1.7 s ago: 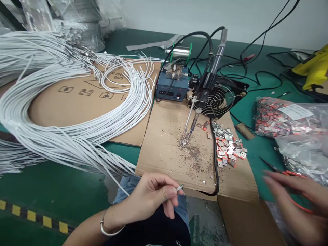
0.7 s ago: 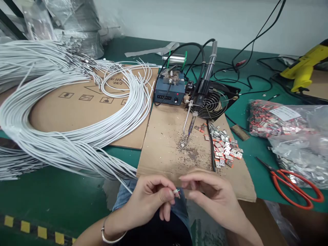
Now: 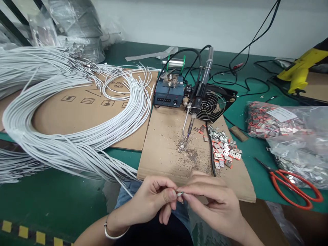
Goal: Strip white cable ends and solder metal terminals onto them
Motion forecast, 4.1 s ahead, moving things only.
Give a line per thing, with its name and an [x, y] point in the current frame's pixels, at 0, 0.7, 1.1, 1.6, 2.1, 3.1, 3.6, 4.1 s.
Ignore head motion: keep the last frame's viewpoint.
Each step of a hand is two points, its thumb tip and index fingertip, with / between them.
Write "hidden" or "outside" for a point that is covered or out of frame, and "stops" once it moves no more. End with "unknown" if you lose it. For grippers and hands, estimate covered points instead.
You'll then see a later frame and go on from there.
white cable: [126, 189] [126, 186] [132, 185] [127, 185] [131, 186] [128, 185] [158, 171] [158, 158]
left hand: [181, 191]/[175, 205] [184, 190]/[177, 197] [187, 189]/[178, 197] [182, 188]/[173, 194] [184, 190]/[175, 197] [182, 195]/[176, 209] [162, 173]/[156, 178] [165, 156]/[157, 164]
right hand: [184, 196]/[172, 191] [181, 190]/[178, 190] [184, 180]/[186, 192] [179, 186]/[178, 184] [195, 177]/[196, 195] [180, 197]/[184, 202] [238, 135]/[238, 136] [216, 126]/[218, 127]

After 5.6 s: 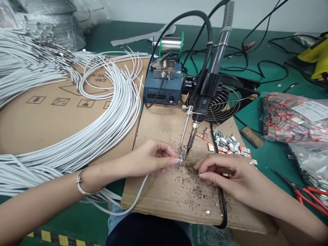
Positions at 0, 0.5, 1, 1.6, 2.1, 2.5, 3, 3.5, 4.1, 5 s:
white cable: [137, 198] [140, 194] [142, 191] [143, 193] [145, 191] stops
right hand: [198, 175]/[200, 181] [185, 165]/[187, 162] [186, 162]/[188, 158] [186, 161]/[188, 160] [187, 159]/[188, 159] [187, 161]/[188, 161] [187, 161]/[188, 160] [185, 167]/[188, 159] [184, 165]/[187, 159] [186, 161]/[187, 157]

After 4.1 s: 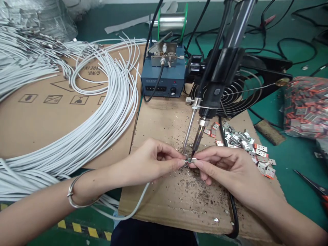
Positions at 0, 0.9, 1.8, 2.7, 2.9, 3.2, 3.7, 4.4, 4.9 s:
white cable: [141, 201] [141, 200] [140, 200] [140, 202] [140, 203] [140, 205] [140, 206] [139, 212] [138, 217]
metal USB connector: [193, 161] [194, 160] [194, 162] [193, 161] [192, 163] [192, 163] [194, 163] [192, 172] [191, 179]
left hand: [188, 165]/[186, 171] [187, 164]/[188, 173] [187, 167]/[191, 173] [187, 166]/[188, 172] [187, 169]/[185, 172] [184, 167]/[187, 172] [184, 168]/[187, 171] [182, 174]/[185, 179] [181, 180]/[187, 184]
right hand: [188, 170]/[191, 163] [191, 165]/[191, 161] [193, 169]/[193, 161] [192, 165]/[192, 162] [192, 168]/[191, 165] [192, 167]/[193, 165] [191, 168]/[193, 165] [201, 173]/[193, 174] [196, 177]/[191, 184]

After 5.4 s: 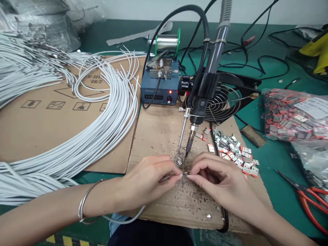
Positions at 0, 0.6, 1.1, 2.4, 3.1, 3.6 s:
white cable: [139, 213] [140, 212] [139, 214] [142, 203] stops
metal USB connector: [187, 175] [189, 174] [188, 176] [187, 163] stops
left hand: [178, 178]/[181, 182] [180, 177]/[185, 180] [179, 180]/[183, 181] [178, 167]/[178, 172] stops
right hand: [188, 174]/[192, 180] [189, 174]/[194, 175] [185, 179]/[186, 179] [183, 167]/[187, 165] [184, 168]/[187, 166] [186, 168]/[186, 164]

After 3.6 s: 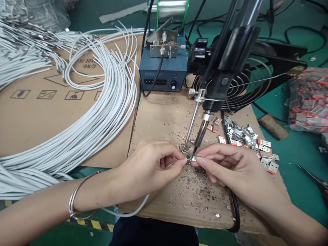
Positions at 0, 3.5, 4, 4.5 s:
left hand: [185, 164]/[185, 169] outside/[31, 116] unknown

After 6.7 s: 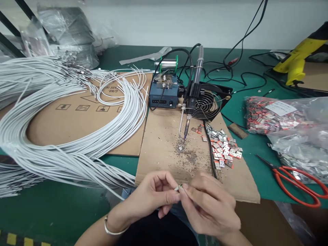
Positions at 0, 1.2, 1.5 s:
white cable: [116, 194] [119, 195] [122, 193]
left hand: [185, 196]/[174, 196] [178, 189]/[176, 200] [181, 190]/[176, 200]

